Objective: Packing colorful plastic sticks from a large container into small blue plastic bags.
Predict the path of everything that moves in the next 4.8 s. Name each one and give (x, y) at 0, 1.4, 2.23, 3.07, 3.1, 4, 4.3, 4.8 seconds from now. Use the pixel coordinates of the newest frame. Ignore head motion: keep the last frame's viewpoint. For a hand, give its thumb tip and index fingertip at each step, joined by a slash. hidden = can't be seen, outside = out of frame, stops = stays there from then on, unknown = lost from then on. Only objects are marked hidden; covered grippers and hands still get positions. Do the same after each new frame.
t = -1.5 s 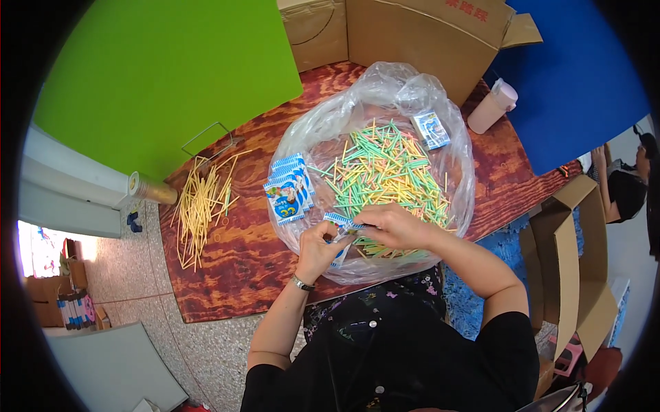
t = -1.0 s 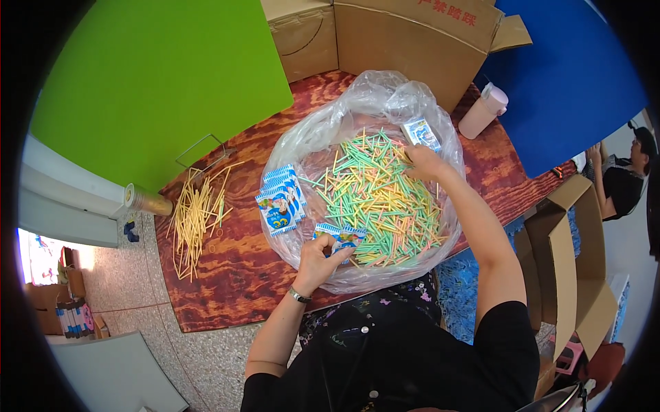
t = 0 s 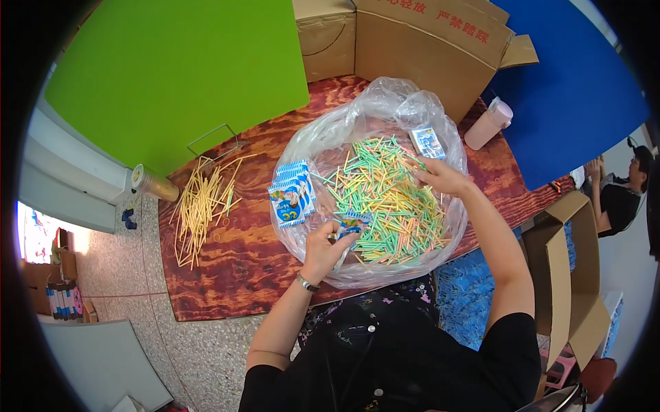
small blue plastic bag: (352, 226) (351, 212) (316, 199) (286, 214) stops
small blue plastic bag: hidden (329, 252) (329, 252) (326, 239) (329, 237) (358, 229) stops
bunch of colorful plastic sticks: (416, 165) (368, 199) hidden hidden hidden hidden hidden hidden
bunch of colorful plastic sticks: hidden hidden hidden hidden hidden hidden (403, 180) (420, 178)
left hand: (352, 237)/(348, 230) (352, 215)/(341, 212) (318, 211)/(312, 203) (332, 241)/(323, 230) (335, 243)/(328, 235) (356, 241)/(344, 246) stops
right hand: (417, 174)/(411, 165) (389, 199)/(390, 189) (364, 214)/(358, 196) (352, 228)/(348, 221) (350, 230)/(348, 222) (397, 188)/(410, 180) (400, 187)/(410, 180) (413, 173)/(402, 168)

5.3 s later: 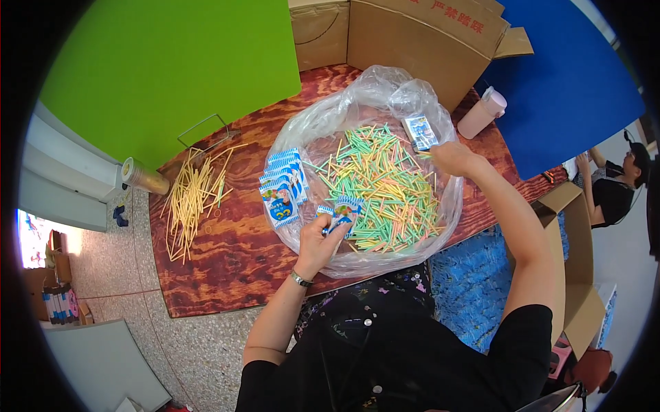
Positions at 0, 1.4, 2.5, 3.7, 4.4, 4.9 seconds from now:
small blue plastic bag: (343, 213) (331, 212) (346, 199) (283, 202) stops
small blue plastic bag: hidden hidden hidden (327, 233) (329, 223) (345, 223)
bunch of colorful plastic sticks: (427, 154) (352, 194) hidden hidden hidden hidden
left hand: (346, 227)/(339, 229) (344, 211)/(328, 216) (358, 202)/(351, 191) (282, 213)/(271, 205) (325, 227)/(319, 219) (343, 234)/(327, 238)
right hand: (431, 164)/(436, 161) (361, 207)/(343, 182) (377, 216)/(339, 160) (337, 218)/(344, 206) (349, 214)/(351, 204) (373, 217)/(374, 206)

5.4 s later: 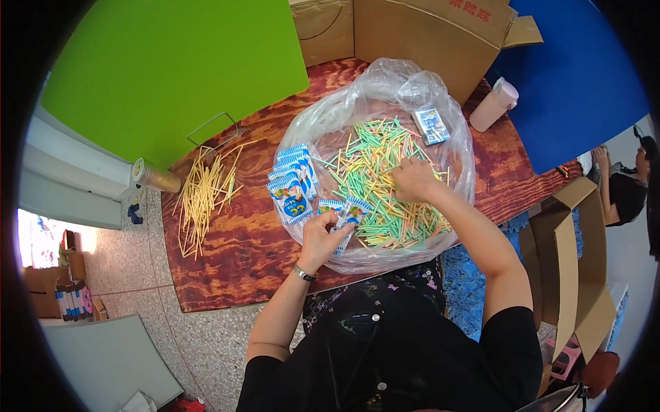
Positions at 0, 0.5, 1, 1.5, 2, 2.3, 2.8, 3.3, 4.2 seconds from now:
small blue plastic bag: (354, 215) (355, 214) (353, 214) (358, 212) (348, 210) (350, 206) (342, 211) (343, 214) (304, 199)
bunch of colorful plastic sticks: hidden (409, 166) (422, 160) (433, 155) (441, 151) (378, 187) (359, 200) (361, 203) hidden
left hand: (351, 226)/(335, 231) (352, 225)/(334, 230) (352, 225)/(334, 230) (356, 226)/(339, 230) (354, 219)/(342, 217) (351, 215)/(337, 208) (349, 216)/(334, 205) (345, 217)/(336, 207) (317, 210)/(307, 204)
right hand: (397, 193)/(402, 176) (408, 178)/(407, 163) (417, 161)/(414, 167) (444, 166)/(447, 165) (448, 160)/(446, 155) (389, 198)/(370, 178) (373, 211)/(349, 189) (377, 218)/(348, 188) (325, 195)/(320, 183)

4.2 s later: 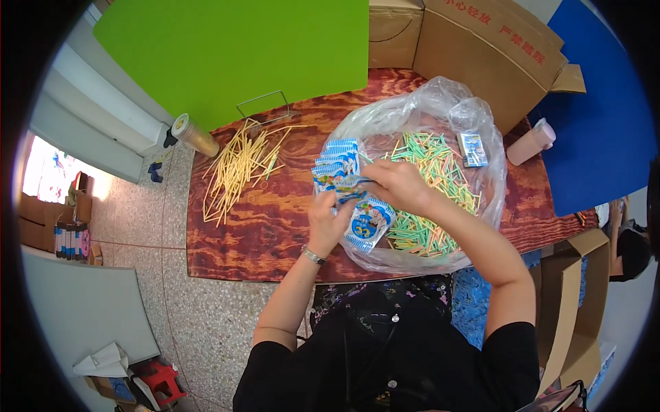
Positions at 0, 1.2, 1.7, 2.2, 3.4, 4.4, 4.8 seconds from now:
small blue plastic bag: (348, 190) (329, 191) stops
small blue plastic bag: (367, 224) (394, 234) (393, 223) (393, 222) (389, 218) (380, 212) (392, 210)
bunch of colorful plastic sticks: hidden hidden hidden (453, 199) (460, 185) (464, 185) (429, 197)
left hand: (355, 203)/(347, 195) (387, 238)/(372, 238) (390, 233)/(372, 233) (389, 232)/(373, 233) (387, 228)/(373, 229) (384, 224)/(373, 222) (393, 221)/(381, 215)
right hand: (369, 190)/(367, 177) (401, 232)/(398, 221) (452, 203)/(465, 197) (449, 206)/(458, 197) (463, 182)/(453, 182) (466, 193)/(469, 188) (422, 216)/(421, 190)

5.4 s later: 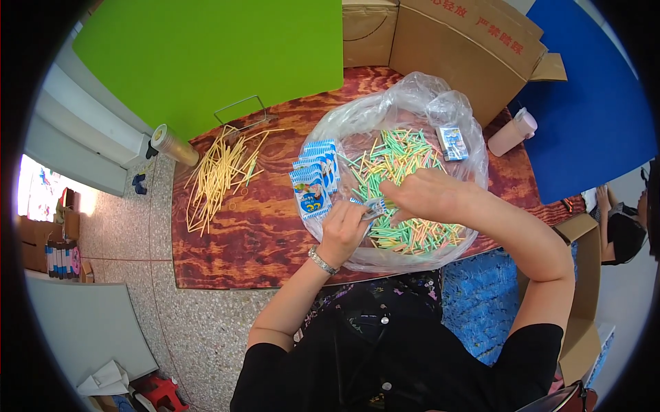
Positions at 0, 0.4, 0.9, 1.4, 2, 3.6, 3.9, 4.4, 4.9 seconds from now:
small blue plastic bag: (372, 209) (384, 202) (372, 193) (310, 200) (316, 196) stops
small blue plastic bag: hidden hidden hidden (350, 225) (359, 218) (369, 220) (368, 218) (367, 211) (371, 204)
bunch of colorful plastic sticks: hidden hidden hidden hidden hidden (425, 167) (456, 184) (455, 196) (406, 189)
left hand: (371, 216)/(366, 210) (389, 208)/(384, 198) (373, 204)/(365, 188) (305, 206)/(302, 209) (353, 230)/(350, 229) (369, 232)/(350, 233) (368, 231)/(351, 233) (366, 222)/(360, 219) (368, 212)/(361, 204)
right hand: (400, 222)/(399, 193) (402, 216)/(389, 166) (391, 192)/(374, 163) (361, 212)/(369, 202) (368, 219)/(370, 212) (431, 176)/(436, 175) (453, 186)/(460, 183) (457, 193)/(462, 191) (412, 201)/(417, 200)

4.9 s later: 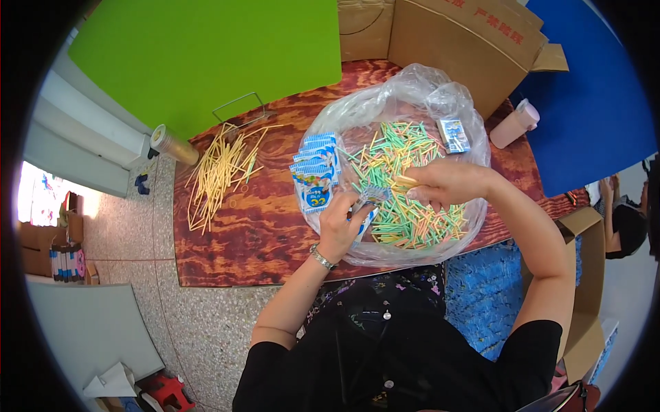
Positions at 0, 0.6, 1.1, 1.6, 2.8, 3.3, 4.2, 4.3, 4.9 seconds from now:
small blue plastic bag: (370, 200) (363, 205) (365, 207) (364, 206) (381, 197) (361, 193) (315, 198) stops
bunch of colorful plastic sticks: (404, 183) (383, 193) (388, 193) (389, 190) hidden hidden hidden hidden hidden
left hand: (367, 208)/(360, 199) (365, 208)/(356, 201) (366, 210)/(358, 204) (369, 206)/(360, 204) (384, 200)/(379, 188) (360, 202)/(363, 191) (354, 228)/(346, 216) (359, 232)/(355, 232) (368, 227)/(351, 231)
right hand: (411, 196)/(416, 195) (399, 204)/(405, 190) (405, 201)/(418, 193) (410, 199)/(422, 192) (408, 202)/(397, 178) (381, 189)/(375, 178) (369, 215)/(365, 206) (368, 225)/(367, 216) (430, 199)/(437, 188)

